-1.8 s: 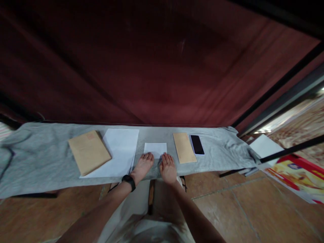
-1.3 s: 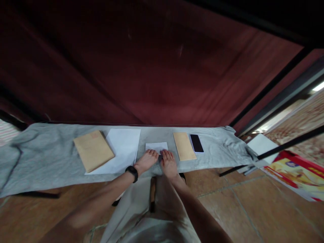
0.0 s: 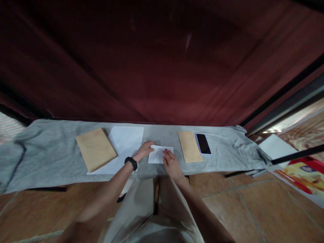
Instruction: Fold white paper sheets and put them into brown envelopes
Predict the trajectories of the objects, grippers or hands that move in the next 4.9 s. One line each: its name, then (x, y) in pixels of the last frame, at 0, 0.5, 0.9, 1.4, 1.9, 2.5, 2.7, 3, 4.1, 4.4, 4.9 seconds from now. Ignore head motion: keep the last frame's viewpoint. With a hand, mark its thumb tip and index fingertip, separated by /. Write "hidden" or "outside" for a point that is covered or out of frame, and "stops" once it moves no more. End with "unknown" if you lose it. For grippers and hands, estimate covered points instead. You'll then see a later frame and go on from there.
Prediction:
left hand: (153, 151)/(155, 148) (162, 163)/(161, 153) (158, 156)/(156, 147) (160, 158)/(158, 149) (158, 160)/(157, 151) (164, 174)/(163, 162) (155, 171)/(156, 162) (155, 166)/(160, 161) (157, 156)/(156, 158) (157, 156)/(153, 157) (155, 157)/(152, 159)
right hand: (165, 158)/(162, 153) (164, 160)/(161, 151) (163, 159)/(161, 151) (170, 160)/(172, 152) (166, 164)/(168, 154) (167, 165)/(170, 155) (168, 165)/(170, 155) (167, 164)/(170, 155) (174, 158)/(171, 155) (173, 157)/(171, 156) (176, 148)/(174, 144)

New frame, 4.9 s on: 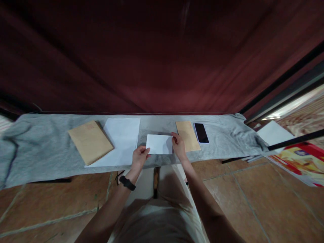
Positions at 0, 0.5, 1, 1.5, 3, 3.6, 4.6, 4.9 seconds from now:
left hand: (152, 148)/(148, 151) (151, 150)/(148, 150) (150, 151)/(150, 147) (166, 149)/(163, 140) (158, 152)/(153, 142) (157, 152)/(156, 143) (158, 165)/(158, 153) (157, 165)/(153, 153)
right hand: (173, 139)/(171, 134) (163, 151)/(162, 143) (162, 151)/(162, 143) (164, 151)/(162, 143) (162, 148)/(164, 140) (164, 156)/(164, 147) (161, 161)/(159, 153) (167, 161)/(166, 152)

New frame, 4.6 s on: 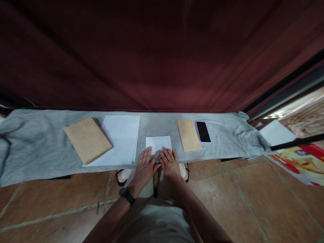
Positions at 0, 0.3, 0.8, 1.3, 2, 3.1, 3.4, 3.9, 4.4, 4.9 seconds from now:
folded white paper: (158, 145) (159, 146) (159, 145) (159, 145) (166, 142) (160, 145) stops
left hand: (159, 164)/(159, 152) (157, 165)/(154, 152) (150, 151)/(149, 145) (152, 148)/(148, 141) (158, 150)/(154, 143) (163, 157)/(162, 145) (157, 154)/(155, 143) (156, 155)/(155, 143) (158, 154)/(155, 143) (160, 153)/(159, 143)
right hand: (162, 161)/(160, 152) (168, 161)/(167, 151) (170, 160)/(169, 151) (169, 159)/(169, 149) (166, 150)/(162, 149) (173, 148)/(172, 145) (174, 149)/(173, 146) (157, 148)/(154, 142) (163, 147)/(163, 139) (165, 147)/(168, 138)

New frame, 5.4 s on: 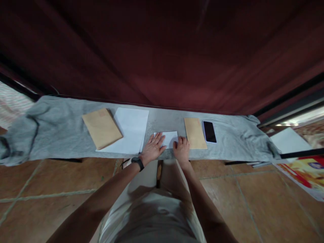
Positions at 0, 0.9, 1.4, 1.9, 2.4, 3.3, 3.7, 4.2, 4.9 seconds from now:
folded white paper: (166, 140) (167, 138) (165, 141) (167, 139) (169, 142) (169, 144) (171, 149) (169, 139) (165, 139)
left hand: (165, 147)/(165, 137) (163, 143)/(160, 131) (159, 142)/(156, 143) (163, 146)/(160, 145) (162, 148)/(158, 149) (156, 146)/(159, 144) (154, 147)/(162, 144) (159, 138)/(158, 137) (155, 142)/(155, 136)
right hand: (176, 143)/(178, 138) (175, 137)/(174, 135) (174, 135)/(173, 135) (173, 143)/(172, 145) (175, 143)/(174, 142) (182, 143)/(182, 141) (178, 148)/(178, 143) (178, 143)/(178, 148) (175, 142)/(175, 143)

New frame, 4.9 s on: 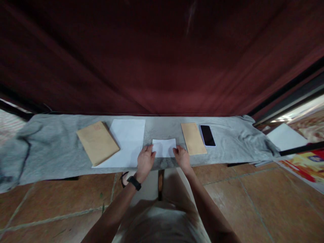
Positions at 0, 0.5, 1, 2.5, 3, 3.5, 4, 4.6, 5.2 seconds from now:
folded white paper: (164, 148) (165, 148) (164, 148) (164, 147) (164, 151) (162, 151) (163, 150) (164, 150) (168, 142)
left hand: (154, 152)/(153, 145) (164, 153)/(160, 143) (161, 153)/(156, 143) (157, 155)/(162, 153) (154, 142)/(154, 144) (152, 143)/(153, 138) (164, 157)/(161, 146) (163, 158)/(160, 145) (160, 160)/(170, 150)
right hand: (175, 150)/(175, 150) (174, 150)/(175, 151) (175, 149)/(175, 143) (167, 154)/(167, 145) (175, 142)/(173, 143) (173, 144)/(172, 141) (173, 144)/(171, 141) (172, 149)/(171, 149) (178, 147)/(177, 146)

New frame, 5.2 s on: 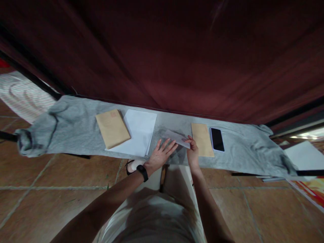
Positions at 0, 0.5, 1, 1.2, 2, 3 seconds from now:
brown envelope: (113, 129) (113, 129) (113, 129) (113, 129) (102, 125) (154, 141)
left hand: (167, 154)/(178, 147) (167, 154)/(175, 148) (168, 153)/(171, 147) (169, 150)/(170, 142) (105, 132)/(94, 136) (149, 147)/(147, 146)
right hand: (186, 145)/(186, 144) (187, 149)/(185, 145) (185, 147)/(185, 141) (185, 148)/(184, 143) (186, 148)/(186, 143) (164, 154)/(161, 149)

